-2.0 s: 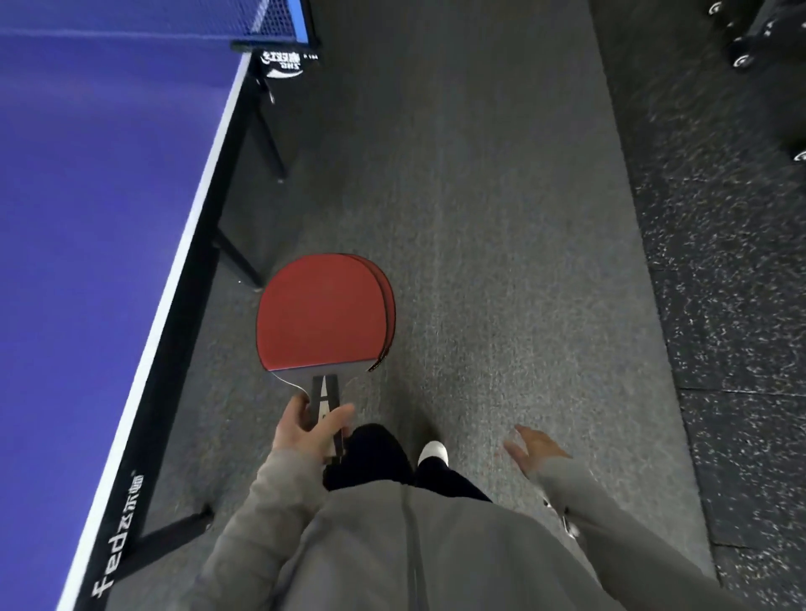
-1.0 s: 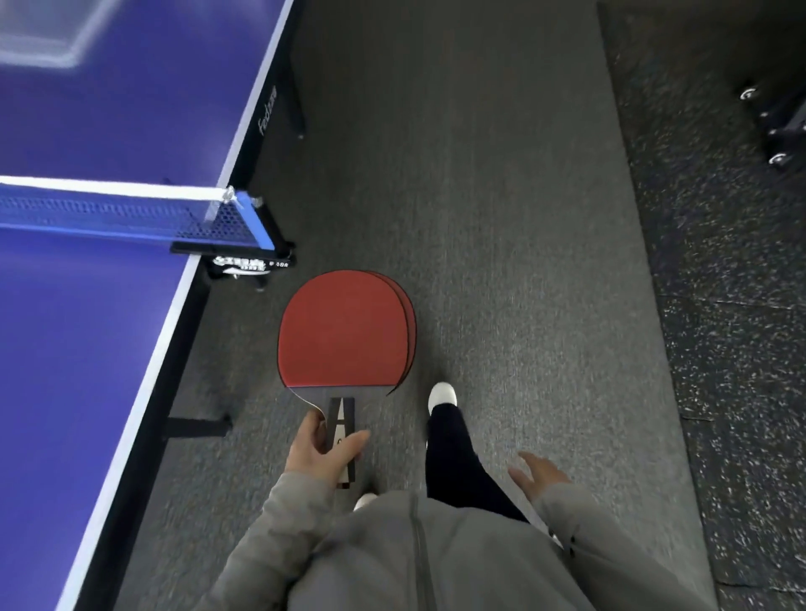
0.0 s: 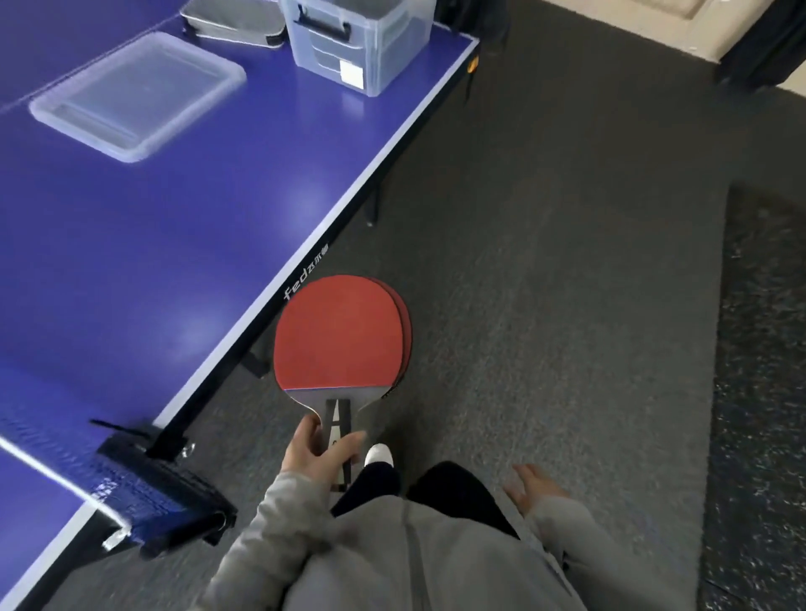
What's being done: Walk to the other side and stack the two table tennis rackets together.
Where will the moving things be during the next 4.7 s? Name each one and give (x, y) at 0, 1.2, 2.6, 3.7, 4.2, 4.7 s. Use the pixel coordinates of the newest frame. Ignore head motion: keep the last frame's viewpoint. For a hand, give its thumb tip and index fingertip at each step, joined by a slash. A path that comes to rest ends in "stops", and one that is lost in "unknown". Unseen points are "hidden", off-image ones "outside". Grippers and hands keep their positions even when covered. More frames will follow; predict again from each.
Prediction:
stacked pair of red table tennis rackets: (340, 354) (116, 337) (78, 345) (55, 353) stops
left hand: (364, 438)/(342, 434) (180, 315)/(165, 334) (115, 338)/(107, 368) (324, 154)/(279, 129) (378, 73)/(338, 52) outside
right hand: (503, 480)/(512, 458) (285, 257)/(271, 235) (231, 258)/(211, 222) (394, 140)/(396, 114) (462, 96)/(465, 77) (440, 4)/outside

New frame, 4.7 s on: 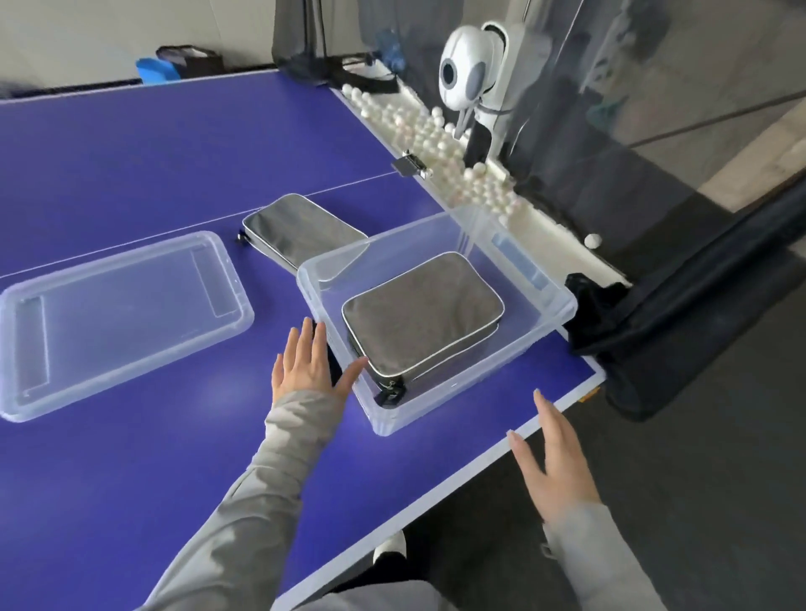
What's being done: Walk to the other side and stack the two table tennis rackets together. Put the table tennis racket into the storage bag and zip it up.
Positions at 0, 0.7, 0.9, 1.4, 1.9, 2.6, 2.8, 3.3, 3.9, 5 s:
gray zippered storage bag with white piping: (305, 236) (305, 236) (305, 236) (302, 236) (288, 159) outside outside outside outside outside
left hand: (358, 356)/(314, 317) (324, 255)/(291, 256) (318, 255)/(302, 284) (318, 256)/(304, 283) (252, 250)/(259, 256) outside outside outside outside outside
right hand: (510, 433)/(533, 387) (378, 208)/(381, 185) (360, 214)/(366, 209) (334, 237)/(350, 224) (336, 153)/(344, 155) outside outside outside outside outside

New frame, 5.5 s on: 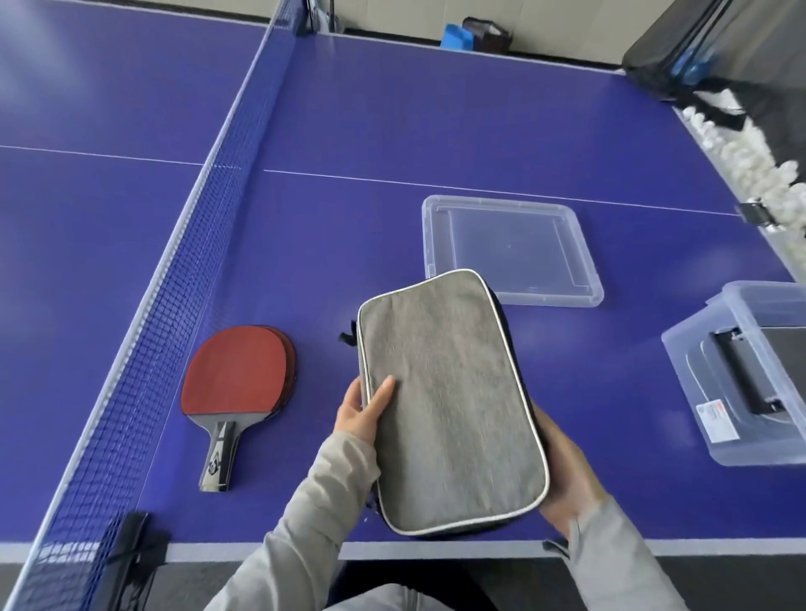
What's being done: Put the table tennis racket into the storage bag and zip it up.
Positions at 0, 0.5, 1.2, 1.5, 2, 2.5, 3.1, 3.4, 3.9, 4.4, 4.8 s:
stacked pair of red table tennis rackets: (236, 387) (236, 387) (236, 387) (233, 387) (248, 388) (463, 408) (494, 421) (495, 421) (500, 422) (500, 422) hidden
gray zippered storage bag with white piping: (448, 403) (446, 411) (441, 439) (441, 439) (441, 439) (441, 439) (441, 439) (441, 439) (441, 439) (450, 438) (494, 435)
left hand: (397, 380)/(390, 367) (426, 419)/(420, 391) (302, 451)/(247, 431) (247, 450)/(212, 457) (264, 448)/(240, 462) (481, 474)/(464, 477) (515, 485)/(492, 485) (523, 482)/(490, 482) (351, 491)/(312, 498) (403, 523)/(399, 473) (565, 547)/(571, 484)
right hand: (512, 398)/(475, 398) (497, 434)/(499, 399) (525, 467)/(543, 421) (531, 481)/(547, 432) (528, 484)/(547, 436) (533, 492)/(547, 443) (537, 502)/(547, 446) (536, 508)/(547, 446) (538, 511)/(547, 448) (537, 511)/(545, 449) (573, 423)/(560, 420)

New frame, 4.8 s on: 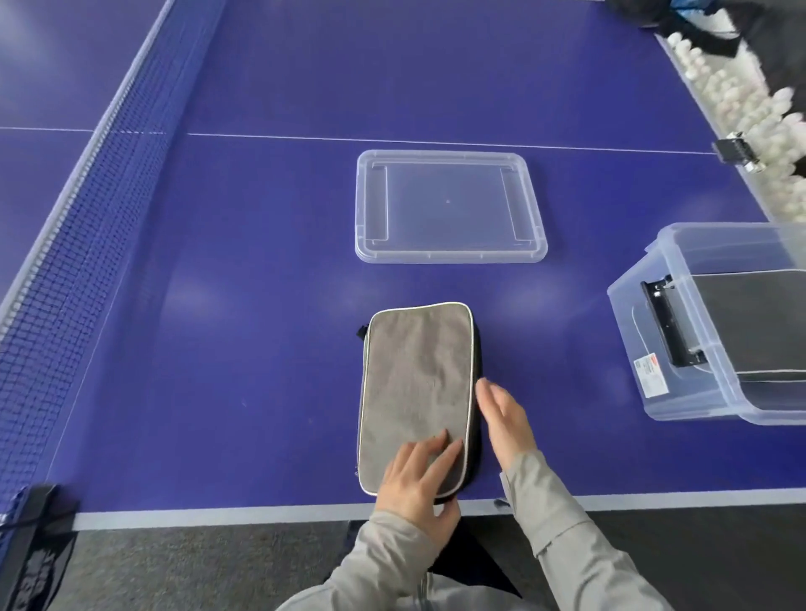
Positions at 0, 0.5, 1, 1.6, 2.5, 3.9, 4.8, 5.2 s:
gray zippered storage bag with white piping: (418, 398) (419, 407) (431, 408) (443, 399) (391, 319) (388, 313) (391, 313) (395, 315)
left hand: (448, 508)/(460, 445) (385, 392)/(354, 390) (408, 393)/(391, 392) (414, 384)/(388, 381) (392, 330)/(384, 349) (385, 318)/(347, 342) (378, 318)/(345, 344) (375, 321)/(349, 347)
right hand: (473, 383)/(468, 381) (466, 411)/(484, 391) (483, 398)/(485, 382) (514, 378)/(514, 365) (427, 389)/(454, 381) (438, 397)/(442, 403) (495, 355)/(500, 356) (510, 350)/(510, 355)

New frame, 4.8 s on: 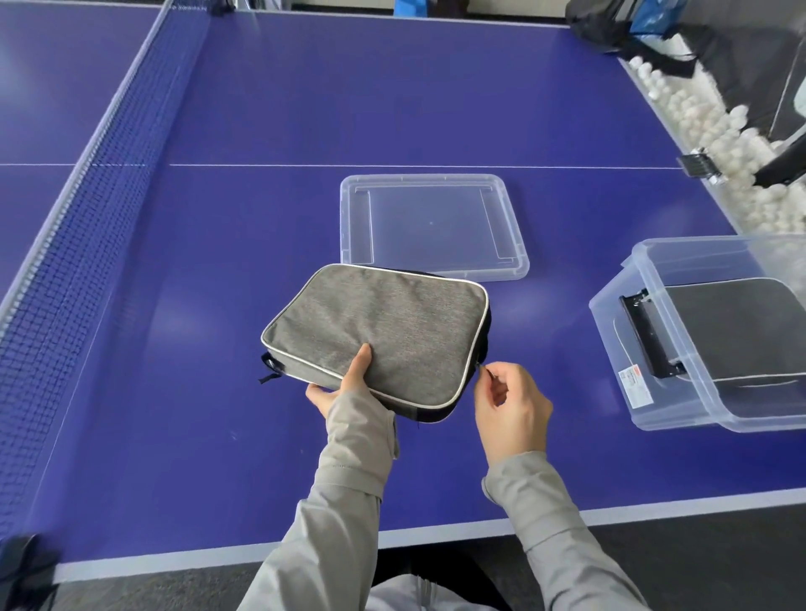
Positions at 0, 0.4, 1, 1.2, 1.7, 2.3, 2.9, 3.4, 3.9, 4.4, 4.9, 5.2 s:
gray zippered storage bag with white piping: (379, 336) (384, 338) (370, 377) (365, 388) (362, 386) (361, 386) (361, 386) (365, 393) (363, 393) (365, 376) (358, 348) (344, 354)
left hand: (366, 345)/(335, 371) (364, 348)/(338, 374) (355, 381)/(326, 391) (352, 395)/(317, 406) (433, 448)/(407, 399) (429, 437)/(409, 400) (427, 438)/(408, 401) (346, 399)/(302, 389) (320, 373)/(304, 387) (337, 370)/(316, 350) (345, 360)/(323, 333) (358, 356)/(346, 317)
right hand: (484, 376)/(487, 378) (497, 371)/(497, 377) (451, 441)/(458, 441) (434, 451)/(445, 459) (424, 471)/(434, 474) (441, 451)/(452, 457) (435, 371)/(442, 375) (407, 346)/(408, 343) (409, 355)/(408, 352) (439, 344)/(436, 339) (425, 275)/(424, 274) (390, 291)/(387, 295)

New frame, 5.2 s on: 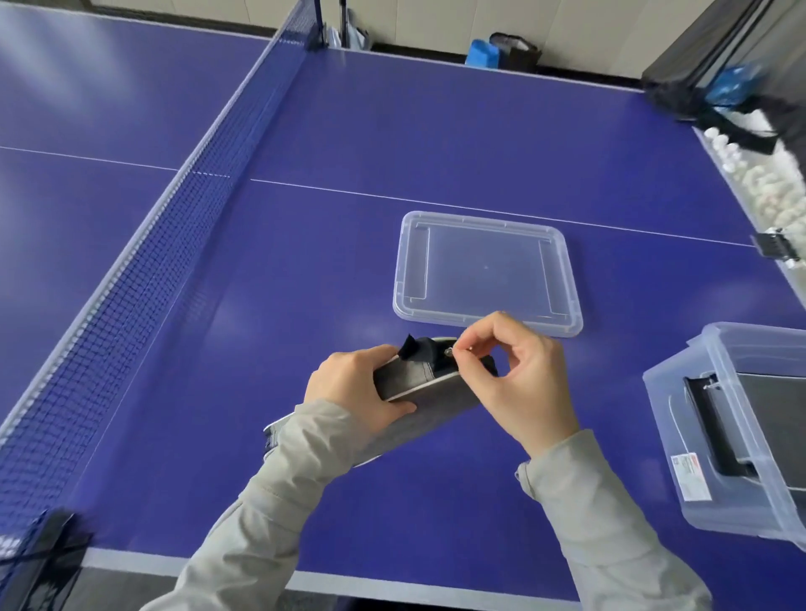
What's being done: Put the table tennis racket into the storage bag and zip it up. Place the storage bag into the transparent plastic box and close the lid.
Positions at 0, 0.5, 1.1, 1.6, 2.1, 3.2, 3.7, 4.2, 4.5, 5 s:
gray zippered storage bag with white piping: (405, 401) (402, 389) (454, 394) (694, 537) outside (763, 422) (764, 427) (774, 422) stops
left hand: (416, 402)/(408, 360) (385, 357)/(365, 346) (403, 390)/(421, 395) (653, 552)/(617, 470) (764, 594)/(740, 512) outside/(747, 397) outside/(780, 410) outside/(764, 395) (723, 385)/(662, 351) (425, 294)/(382, 293)
right hand: (463, 347)/(462, 353) (495, 373)/(520, 343) (552, 458)/(577, 436) outside outside outside outside outside outside (572, 297)/(593, 289)

